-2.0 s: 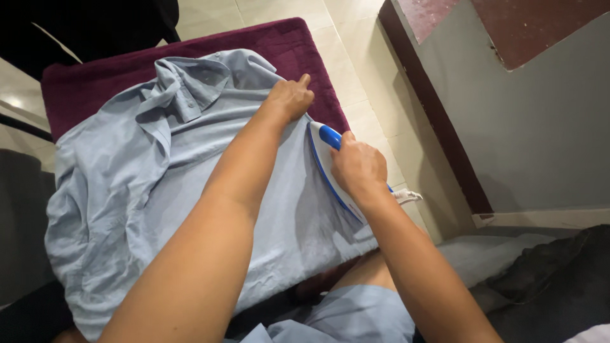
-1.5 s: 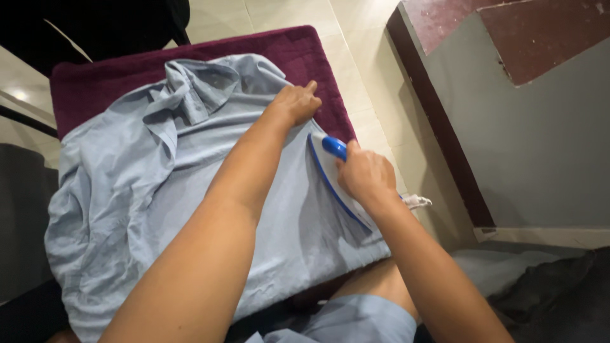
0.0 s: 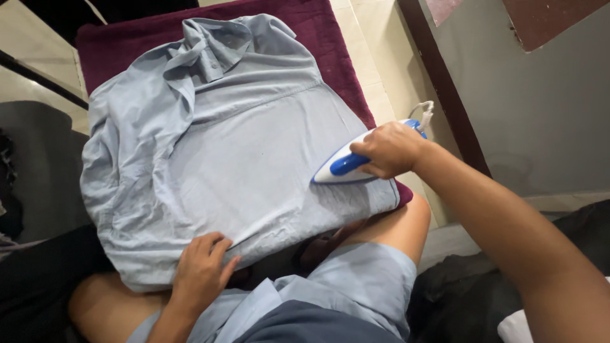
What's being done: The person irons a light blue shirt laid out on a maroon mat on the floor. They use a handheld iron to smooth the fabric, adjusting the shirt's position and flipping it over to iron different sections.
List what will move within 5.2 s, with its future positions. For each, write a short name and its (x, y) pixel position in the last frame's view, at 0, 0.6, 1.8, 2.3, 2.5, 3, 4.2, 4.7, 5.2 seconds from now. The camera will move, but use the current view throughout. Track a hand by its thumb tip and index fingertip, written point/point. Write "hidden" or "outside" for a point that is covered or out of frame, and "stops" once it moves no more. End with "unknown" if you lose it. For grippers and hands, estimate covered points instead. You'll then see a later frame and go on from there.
blue and white iron: (367, 157) (368, 148) (461, 127) (459, 133) (463, 133) (467, 135) (368, 143) (373, 147) (362, 133)
light blue shirt: (234, 152) (234, 152) (232, 142) (237, 137) (239, 137) (242, 142) (231, 157) stops
left hand: (235, 259)/(229, 241) (220, 261)/(219, 250) (353, 109)/(353, 112) (363, 104)/(365, 106) (374, 125)/(375, 127) (385, 148)/(380, 149) (268, 209)/(258, 181) stops
right hand: (361, 172)/(362, 153) (360, 129)/(374, 123) (463, 101)/(483, 103) (462, 109)/(479, 112) (467, 109)/(483, 107) (472, 112)/(489, 110) (362, 124)/(376, 121) (369, 130)/(382, 125) (354, 112)/(368, 107)

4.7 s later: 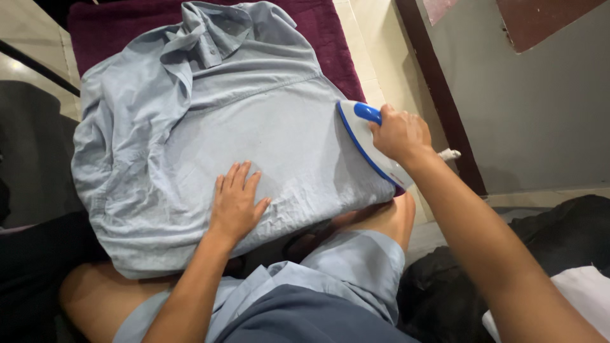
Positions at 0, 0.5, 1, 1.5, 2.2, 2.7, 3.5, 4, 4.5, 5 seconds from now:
blue and white iron: (375, 141) (364, 127) (377, 141) (414, 159) (372, 147) (357, 147) (275, 144) (243, 144) (228, 144) (210, 150)
left hand: (267, 201)/(256, 173) (268, 203)/(256, 174) (268, 204)/(256, 175) (267, 205)/(255, 177) (256, 230)/(245, 210) (214, 253)/(206, 244) (142, 228)/(114, 232) (138, 204)/(109, 202) (128, 157)/(119, 161) (132, 166)/(111, 164)
right hand: (372, 124)/(384, 120) (357, 105)/(371, 102) (373, 129)/(385, 123) (409, 150)/(421, 140) (368, 142)/(377, 129) (355, 141)/(364, 125) (264, 140)/(271, 124) (225, 135)/(238, 119) (219, 142)/(223, 125) (198, 149)/(204, 131)

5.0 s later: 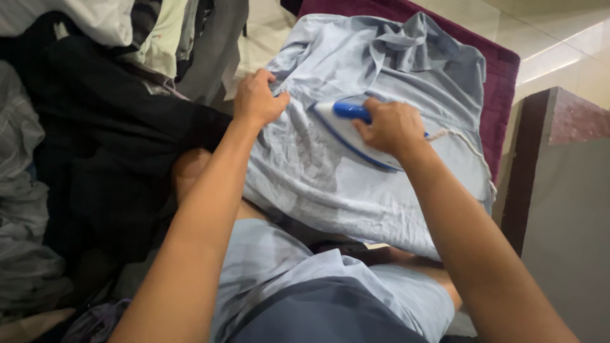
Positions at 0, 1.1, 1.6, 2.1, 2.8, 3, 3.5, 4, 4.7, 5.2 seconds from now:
blue and white iron: (362, 131) (348, 139) (352, 134) (371, 137) (354, 137) (321, 125) (334, 137) (349, 145) (355, 137) (316, 131)
light blue shirt: (367, 131) (363, 128) (359, 121) (369, 131) (368, 133) (369, 127) (362, 130) (362, 134) (360, 135) (364, 132)
left hand: (283, 93)/(269, 79) (235, 124)/(226, 128) (234, 125)/(226, 128) (282, 94)/(272, 88) (259, 129)/(226, 124) (248, 129)/(239, 136) (238, 134)/(229, 137) stops
right hand: (355, 124)/(369, 113) (338, 125)/(354, 116) (347, 130)/(357, 117) (364, 131)/(376, 121) (345, 128)/(355, 116) (313, 115)/(326, 105) (326, 133)/(338, 121) (340, 143)/(352, 131) (348, 127)/(360, 116) (307, 129)/(317, 115)

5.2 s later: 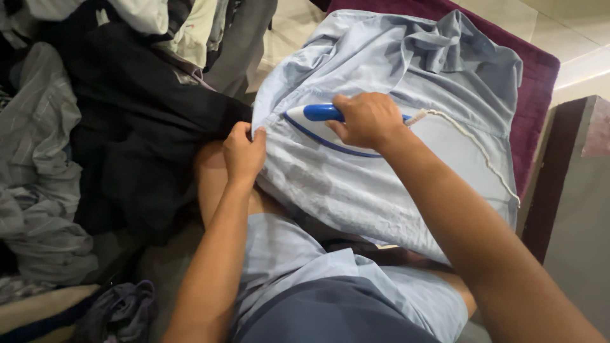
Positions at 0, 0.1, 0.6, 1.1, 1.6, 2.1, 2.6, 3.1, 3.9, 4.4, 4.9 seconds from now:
blue and white iron: (341, 127) (353, 127) (353, 130) (434, 141) (394, 138) (341, 146) (380, 157) (349, 149) (423, 145) (456, 177) (386, 167)
light blue shirt: (389, 130) (389, 131) (388, 127) (384, 127) (388, 124) (387, 121) (388, 123) (388, 122) (382, 121) (376, 124) (384, 122)
left hand: (262, 126)/(253, 131) (262, 128)/(252, 133) (262, 128)/(253, 131) (263, 134)/(253, 136) (267, 148)/(257, 151) (261, 150)/(253, 154) (260, 151)/(252, 156) (260, 152)/(252, 155) (262, 153)/(253, 154) (267, 151)/(243, 139) (255, 164)/(243, 144)
right hand: (332, 124)/(342, 110) (343, 120)/(355, 108) (345, 131)/(357, 119) (434, 131)/(445, 118) (389, 135)/(398, 122) (332, 145)/(343, 131) (371, 161)/(379, 145) (335, 157)/(345, 144) (421, 141)/(430, 128) (457, 175)/(467, 162) (379, 171)/(387, 157)

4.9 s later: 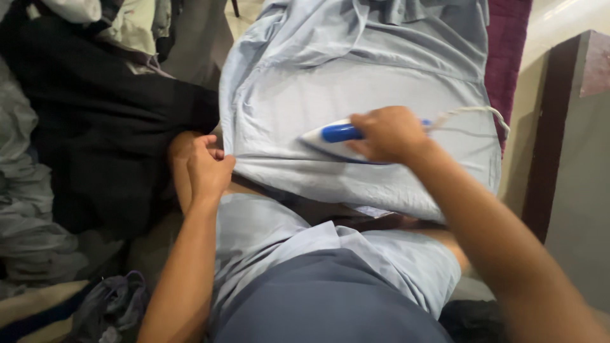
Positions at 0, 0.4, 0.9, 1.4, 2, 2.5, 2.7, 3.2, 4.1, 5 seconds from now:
blue and white iron: (358, 140) (341, 139) (293, 130) (325, 129) (478, 154) (358, 146) (398, 149) (497, 173) (429, 94) (426, 96)
left hand: (230, 158)/(214, 140) (232, 157)/(219, 140) (231, 156)/(218, 141) (232, 157)/(220, 141) (305, 185)/(306, 167) (302, 180)/(302, 179) (318, 185)/(316, 174) (361, 169)/(357, 134) (364, 175)/(360, 135) (321, 137)/(305, 105)
right hand: (351, 146)/(358, 130) (333, 146)/(339, 129) (279, 140)/(287, 123) (317, 139)/(324, 123) (479, 155)/(486, 138) (349, 153)/(359, 136) (390, 154)/(398, 136) (501, 161)/(518, 153) (422, 81)/(433, 70) (423, 85)/(436, 73)

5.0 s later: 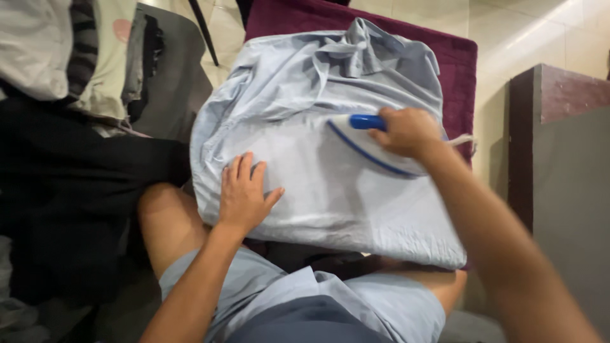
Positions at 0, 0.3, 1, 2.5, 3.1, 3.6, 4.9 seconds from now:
blue and white iron: (379, 141) (322, 143) (394, 126) (503, 59) stops
light blue shirt: (326, 148) (326, 148) (326, 148) (339, 141) (339, 145) (330, 150) (345, 168)
left hand: (281, 191)/(262, 163) (272, 194)/(255, 166) (300, 156)/(291, 132) (222, 131)/(192, 116) (213, 143)/(230, 150) (150, 129)/(165, 121) (223, 153)/(234, 146)
right hand: (372, 134)/(384, 121) (313, 141)/(322, 126) (392, 126)/(403, 105) (452, 165)/(480, 164) (455, 213)/(476, 211) (474, 212)/(462, 207) (415, 142)/(432, 120)

